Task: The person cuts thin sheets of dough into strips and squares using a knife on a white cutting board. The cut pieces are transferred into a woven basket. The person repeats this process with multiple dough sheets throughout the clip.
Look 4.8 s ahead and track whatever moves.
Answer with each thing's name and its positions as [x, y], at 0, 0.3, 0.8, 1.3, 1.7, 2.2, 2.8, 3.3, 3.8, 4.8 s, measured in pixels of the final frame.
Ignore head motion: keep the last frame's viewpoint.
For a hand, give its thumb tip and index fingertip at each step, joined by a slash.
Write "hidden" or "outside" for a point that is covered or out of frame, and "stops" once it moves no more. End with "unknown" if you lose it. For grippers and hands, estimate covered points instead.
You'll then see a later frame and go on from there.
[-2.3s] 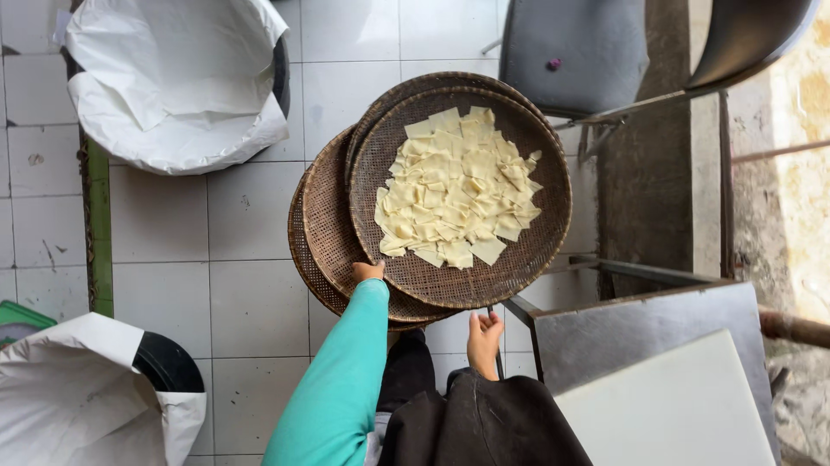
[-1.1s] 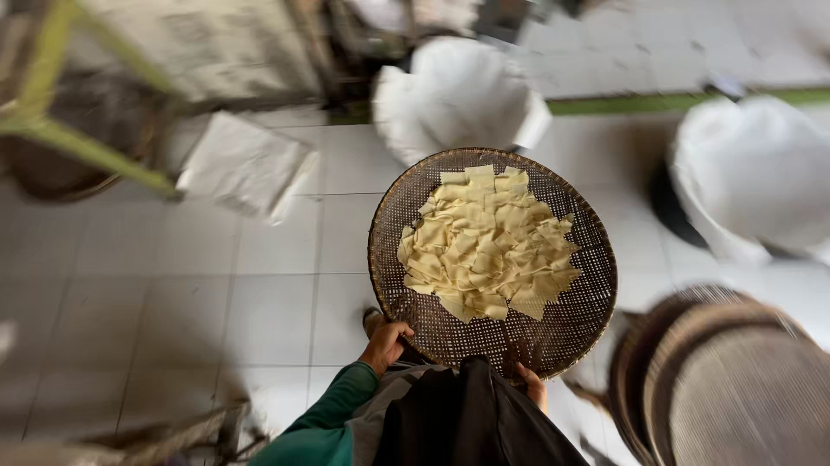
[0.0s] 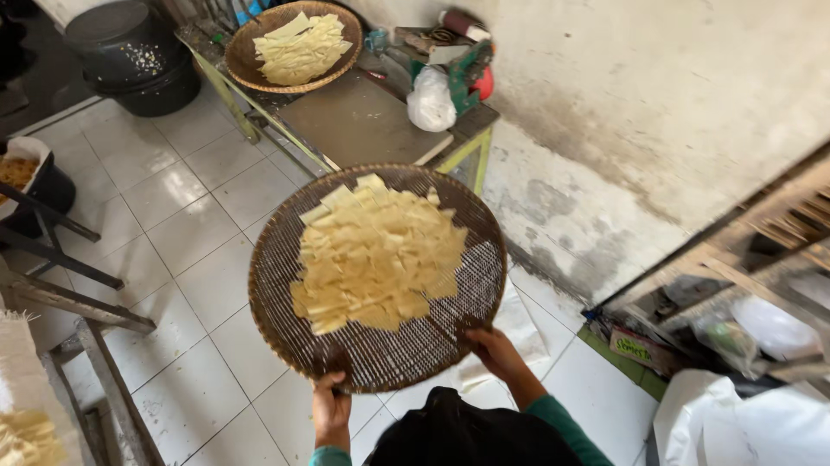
round woven tray filled with dough pieces: [377, 276] [303, 195] [300, 124] [452, 119] hidden hidden hidden hidden hidden hidden
left hand: [340, 375]/[329, 353] [306, 277]/[299, 268] [303, 172]/[301, 166] [415, 198]/[411, 199] [518, 374]/[537, 382] outside outside outside outside outside
right hand: [470, 333]/[462, 325] [470, 285]/[461, 275] [520, 355]/[521, 353] outside [282, 389]/[287, 391] [249, 434]/[259, 444] outside outside outside outside

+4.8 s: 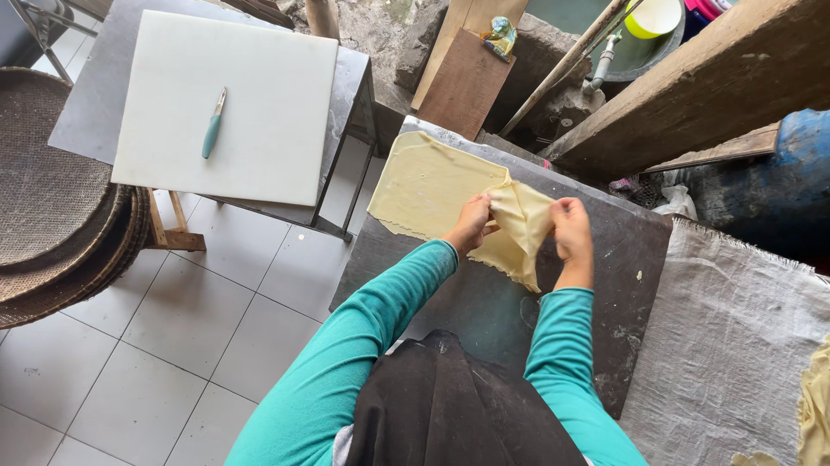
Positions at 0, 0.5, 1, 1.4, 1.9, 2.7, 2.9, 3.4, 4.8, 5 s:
knife with teal handle: [214, 123] [214, 123] [214, 123] [214, 123] [214, 123] [125, 120] [139, 138] [224, 84] [234, 126] [256, 137]
thin yellow dough sheet: [473, 205] [442, 200] [297, 187] outside outside outside outside [12, 99] [227, 134] [227, 134]
thin yellow dough sheet: hidden [520, 220] [461, 235] stops
left hand: [488, 195]/[499, 197] [414, 148]/[423, 153] [251, 111]/[256, 118] outside outside outside outside outside [191, 141]/[174, 142] [192, 123]/[182, 124]
right hand: [553, 202]/[554, 203] [591, 195]/[596, 196] [389, 210]/[412, 187] [247, 207]/[236, 185] [237, 159]/[249, 165] [105, 144]/[108, 135] [128, 159]/[128, 151] [206, 102]/[205, 98] [228, 137]/[235, 130] [255, 141]/[261, 131]

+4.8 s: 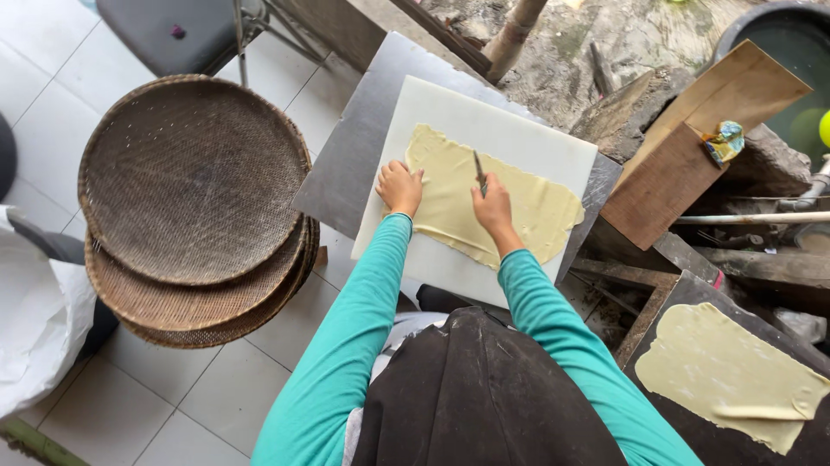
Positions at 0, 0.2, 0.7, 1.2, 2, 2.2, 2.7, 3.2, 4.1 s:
knife with teal handle: [481, 177] [505, 196] [575, 205] [423, 147] [434, 171] [437, 176] [443, 190] [468, 198] [518, 215]
left hand: [421, 173]/[403, 169] [423, 151]/[410, 148] [467, 154]/[459, 122] [394, 172]/[384, 124] [391, 191]/[401, 128] [386, 199]/[401, 132] [387, 205]/[402, 147] [381, 211]/[404, 151] [407, 176]/[411, 136]
right hand: [474, 188]/[480, 181] [503, 202]/[511, 193] [569, 210]/[583, 193] [439, 158]/[411, 140] [622, 278]/[598, 248] [542, 229]/[517, 202] [470, 200]/[442, 185] [537, 244]/[511, 218] [516, 233]/[525, 204]

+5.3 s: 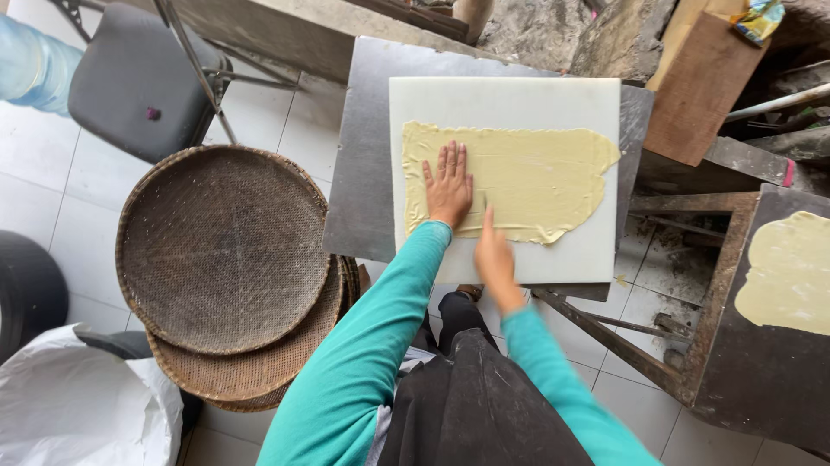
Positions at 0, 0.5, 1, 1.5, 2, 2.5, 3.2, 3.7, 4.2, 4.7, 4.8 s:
white cutting board: [504, 180] [504, 180] [504, 180] [504, 180] [497, 167] [481, 190] [254, 242] [310, 290] [457, 196] [513, 154] [517, 155]
knife with teal handle: [486, 214] [545, 132] [539, 265] [564, 186] [617, 246] [618, 239] [330, 148] [390, 207] [615, 258] [817, 244] outside
left hand: [468, 175]/[460, 146] [519, 169]/[516, 139] [527, 170]/[526, 139] [557, 164]/[563, 136] [440, 209]/[412, 192] [378, 257]/[379, 266] [213, 369]/[230, 362] [241, 416]/[260, 416] [333, 280]/[341, 277] [424, 242]/[407, 229] [455, 232]/[437, 217]
right hand: [486, 240]/[492, 206] [545, 144]/[552, 124] [537, 279]/[547, 251] [556, 207]/[571, 181] [601, 252]/[614, 243] [604, 253]/[608, 261] [330, 172]/[343, 175] [391, 232]/[394, 234] [592, 270]/[588, 265] [790, 250]/[826, 251] outside

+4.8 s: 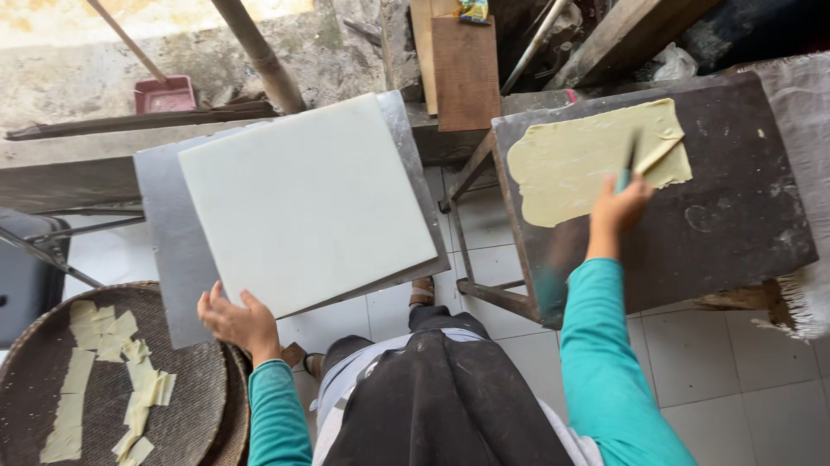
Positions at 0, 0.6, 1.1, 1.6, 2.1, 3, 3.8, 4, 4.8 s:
knife with teal handle: [628, 166] [673, 178] [286, 203] [415, 199] [457, 194] [427, 189] [252, 204] [291, 201] [303, 228]
thin yellow dough sheet: [597, 160] [598, 178] [329, 198] [340, 206] [342, 203] [329, 198] [337, 198] stops
left hand: [245, 292]/[218, 286] [396, 209]/[398, 197] [244, 210]/[279, 192] [295, 227]/[298, 228] [267, 208]/[277, 206] [260, 233]/[251, 236] [263, 237]/[232, 193] [264, 240]/[240, 193] [268, 259]/[256, 206]
right hand: [609, 172]/[636, 169] [698, 144]/[678, 142] [286, 224]/[290, 223] [409, 212]/[426, 204] [443, 183]/[443, 186] [412, 197]/[426, 203] [266, 200]/[241, 205] [315, 195]/[288, 196] [325, 219]/[295, 221]

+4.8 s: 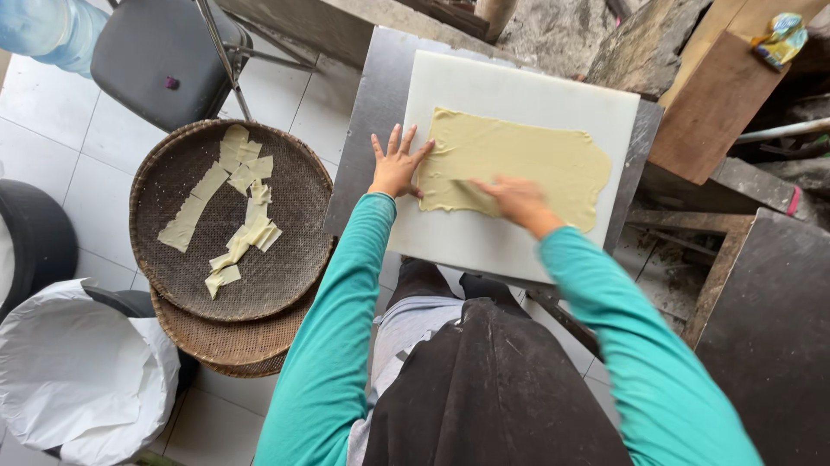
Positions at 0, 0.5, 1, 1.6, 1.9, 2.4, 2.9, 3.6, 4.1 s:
white cutting board: [511, 166] [511, 166] [511, 166] [511, 166] [511, 166] [511, 166] [511, 166] [523, 169] [393, 255]
knife with teal handle: [475, 190] [508, 164] [468, 249] [500, 241] [563, 129] [579, 200] [563, 258] [556, 215] [548, 172]
left hand: [420, 200]/[433, 141] [449, 157]/[445, 122] [456, 160]/[456, 130] [494, 156]/[490, 125] [537, 161]/[538, 130] [558, 164]/[561, 131] [576, 166]/[583, 136] [401, 202]/[399, 211] [313, 368]/[324, 358]
right hand: [502, 192]/[470, 180] [514, 179]/[514, 155] [469, 280]/[472, 245] [496, 275]/[506, 243] [562, 144]/[571, 121] [575, 221]/[586, 199] [547, 288]/[568, 257] [620, 227]/[617, 233] [530, 191]/[521, 185]

